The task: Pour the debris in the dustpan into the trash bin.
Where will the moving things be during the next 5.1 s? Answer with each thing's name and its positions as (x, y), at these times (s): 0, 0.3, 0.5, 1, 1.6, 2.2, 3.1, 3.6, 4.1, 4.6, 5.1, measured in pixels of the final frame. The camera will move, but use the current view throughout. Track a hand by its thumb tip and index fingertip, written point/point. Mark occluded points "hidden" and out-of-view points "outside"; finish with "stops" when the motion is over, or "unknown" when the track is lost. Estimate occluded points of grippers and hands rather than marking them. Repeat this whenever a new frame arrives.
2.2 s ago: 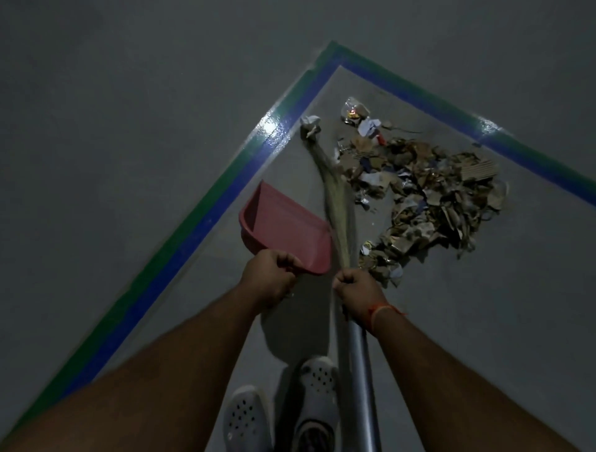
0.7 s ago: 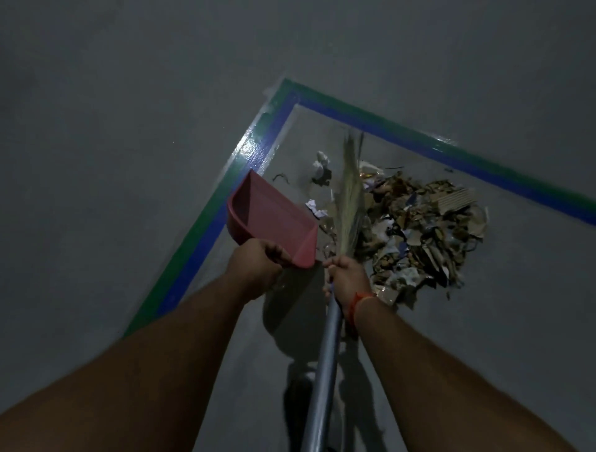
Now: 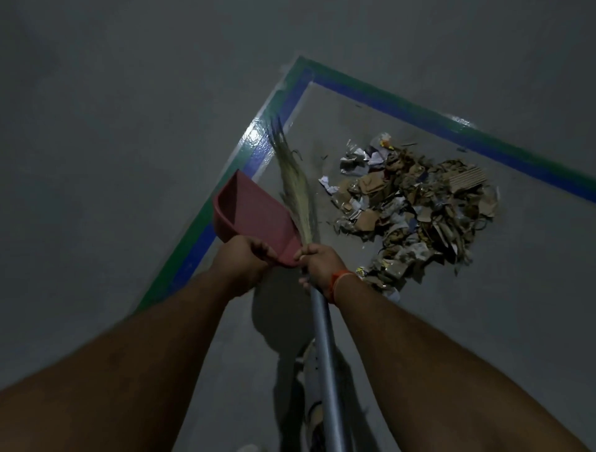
red plastic dustpan: (255, 216) (286, 232) (292, 250) (320, 358) (361, 329) (376, 315) (363, 308) (359, 303) (355, 297) (358, 303) (368, 308)
grass broom with metal handle: (310, 252) (363, 267) (384, 288) (427, 392) (461, 324) (481, 331) (469, 329) (456, 331) (434, 332) (455, 332) (437, 350)
bunch of crumpled paper and wrapper scraps: (396, 252) (396, 252) (396, 252) (396, 252) (382, 252) (382, 245) (371, 239) (353, 239) (346, 241) (349, 251) (354, 253)
left hand: (261, 268)/(275, 263) (283, 282)/(297, 278) (287, 305)/(302, 302) (310, 411)/(326, 408) (343, 361)/(358, 356) (362, 341)/(376, 337) (351, 332)/(363, 329) (343, 325)/(356, 322) (332, 318)/(345, 313) (335, 325)/(349, 322) (347, 332)/(359, 327)
right hand: (304, 262)/(297, 262) (354, 277)/(344, 276) (380, 304)/(369, 306) (425, 424)/(417, 430) (455, 342)/(447, 347) (488, 352)/(469, 349) (472, 351)/(466, 353) (461, 351)/(455, 357) (437, 352)/(436, 358) (459, 351)/(455, 359) (442, 368)/(440, 376)

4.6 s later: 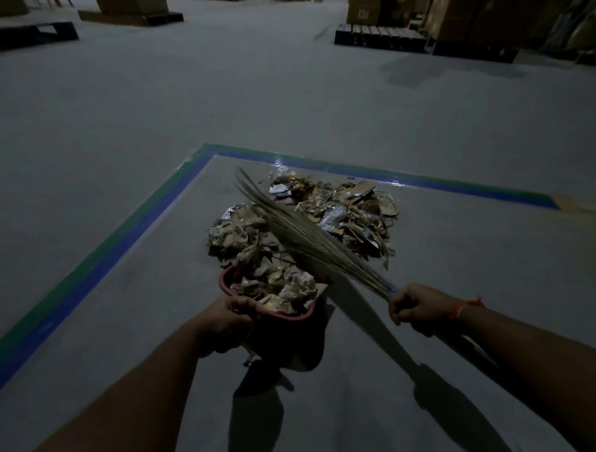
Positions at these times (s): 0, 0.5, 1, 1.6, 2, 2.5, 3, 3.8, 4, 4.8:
red plastic dustpan: (268, 290) (279, 290) (278, 275) (277, 245) (277, 245) (269, 247) (219, 233) hidden hidden hidden
grass broom with metal handle: (386, 291) (376, 320) (384, 281) (391, 262) (385, 260) (362, 260) (360, 243) hidden hidden hidden
bunch of crumpled paper and wrapper scraps: (270, 275) (275, 273) (277, 261) (274, 239) (273, 238) (267, 244) (225, 253) hidden hidden hidden
left hand: (245, 329)/(263, 319) (260, 331)/(276, 322) (260, 322)/(276, 310) (265, 296)/(276, 285) (266, 296)/(278, 284) (263, 297)/(273, 284) (213, 319)/(231, 299) unknown
right hand: (401, 315)/(400, 322) (393, 346)/(392, 353) (396, 311)/(395, 318) (393, 289)/(390, 294) (389, 283)/(383, 288) (367, 280)/(361, 284) (367, 274)/(357, 279) unknown

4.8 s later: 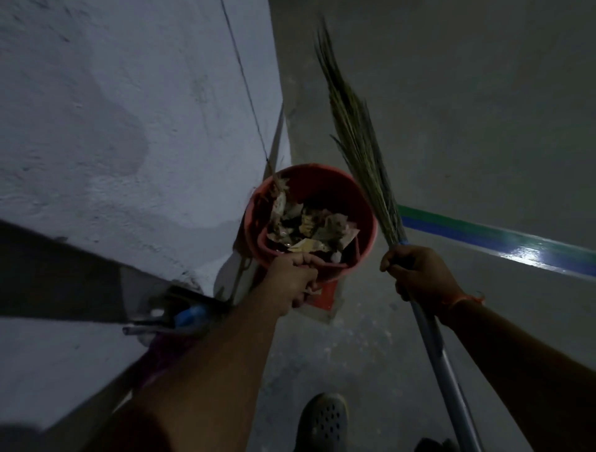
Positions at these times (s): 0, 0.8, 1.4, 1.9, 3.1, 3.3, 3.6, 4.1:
red plastic dustpan: (308, 238) (317, 255) (575, 231) outside outside outside outside outside
grass broom with metal handle: (398, 240) (437, 237) outside outside outside outside outside outside
left hand: (310, 278)/(322, 270) (323, 274)/(337, 265) (566, 285)/(589, 280) outside outside outside outside outside
right hand: (394, 265)/(386, 269) (430, 262)/(424, 265) outside outside outside outside outside outside

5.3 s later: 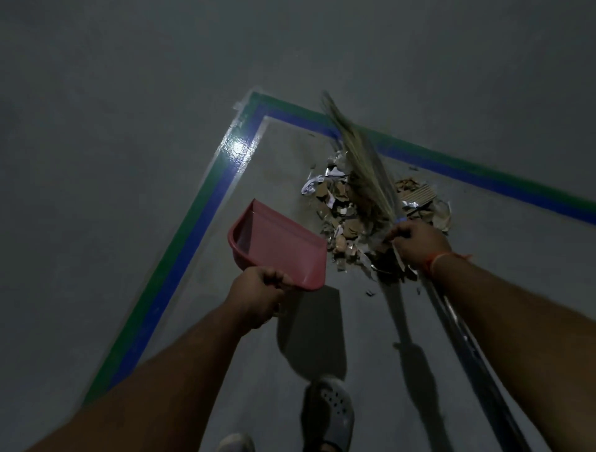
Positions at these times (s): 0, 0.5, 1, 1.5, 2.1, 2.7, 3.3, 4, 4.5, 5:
red plastic dustpan: (277, 246) (307, 237) (365, 212) (373, 235) (382, 250) (373, 281) (314, 334) (326, 308) (317, 328) (310, 323)
grass broom with metal handle: (400, 222) (418, 217) (487, 224) (476, 266) (512, 289) (481, 335) (429, 353) (406, 311) (409, 323) (413, 314)
bunch of torn cardboard scraps: (363, 214) (372, 216) (421, 206) (411, 210) (408, 218) (384, 229) (344, 244) stops
left hand: (273, 296)/(287, 290) (304, 284)/(316, 277) (354, 260)/(368, 254) (359, 281)/(375, 277) (366, 296)/(384, 293) (349, 328)/(370, 327) (292, 377)/(307, 374) (301, 325)/(314, 324) (292, 342)/(304, 341) (289, 337)/(301, 338)
right hand: (394, 241)/(385, 238) (428, 237)/(414, 234) (496, 247)/(478, 240) (490, 288)/(470, 282) (514, 312)/(501, 302) (483, 362)/(471, 352) (426, 371)/(412, 355) (406, 323)/(394, 316) (411, 337)/(397, 334) (414, 326)/(400, 325)

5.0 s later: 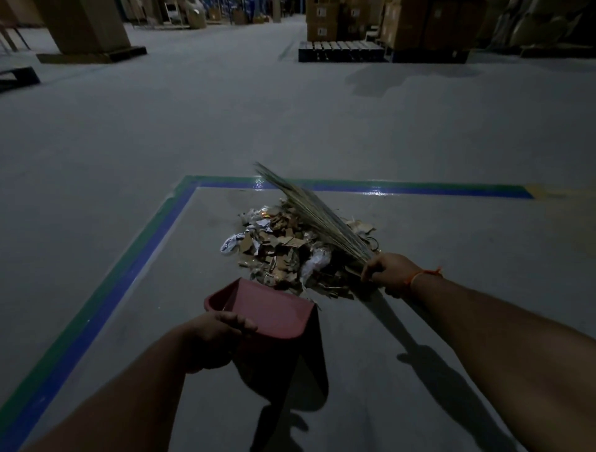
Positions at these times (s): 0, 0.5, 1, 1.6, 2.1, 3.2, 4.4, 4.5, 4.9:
red plastic dustpan: (261, 309) (264, 290) (258, 290) (263, 287) (272, 282) (280, 265) hidden hidden hidden
grass broom with metal handle: (372, 261) (384, 281) (357, 278) (361, 280) (359, 300) (379, 244) (197, 422) hidden hidden
bunch of torn cardboard scraps: (284, 250) (276, 259) (272, 263) (265, 277) (272, 274) (282, 256) outside outside hidden
left hand: (237, 338)/(253, 334) (250, 320)/(265, 315) (238, 324)/(252, 316) (243, 319)/(257, 312) (257, 316)/(271, 307) (269, 304)/(279, 293) unknown
right hand: (380, 276)/(366, 282) (402, 300)/(394, 307) (368, 291)/(362, 300) (376, 296)/(374, 305) (373, 319)/(371, 326) (383, 262)/(379, 267) unknown

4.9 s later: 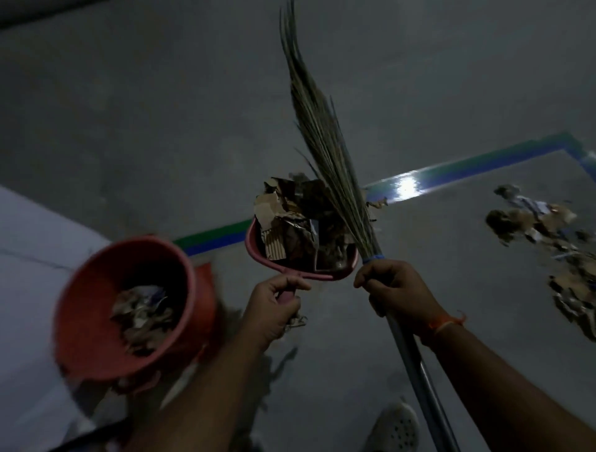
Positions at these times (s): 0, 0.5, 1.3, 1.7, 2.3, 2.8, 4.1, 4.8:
red plastic dustpan: (303, 238) (105, 313) (76, 368) (79, 350) (90, 324) (297, 224) (489, 222) (535, 258)
grass broom with metal handle: (371, 254) (177, 307) (140, 319) (156, 316) (180, 323) (350, 265) (524, 254) (589, 311)
bunch of torn cardboard scraps: (300, 226) (154, 282) (131, 303) (131, 303) (131, 303) (131, 303) hidden hidden
left hand: (293, 303)/(307, 290) (115, 384)/(122, 369) (91, 390)/(97, 375) (100, 382)/(106, 366) (117, 364)/(122, 347) (296, 275)/(311, 264) (464, 227)/(471, 230) (503, 254)/(510, 259)
right hand: (370, 283)/(360, 286) (186, 330)/(173, 341) (152, 340)/(136, 353) (168, 338)/(153, 350) (191, 346)/(178, 360) (356, 291)/(347, 298) (520, 269)/(514, 266) (580, 323)/(572, 320)

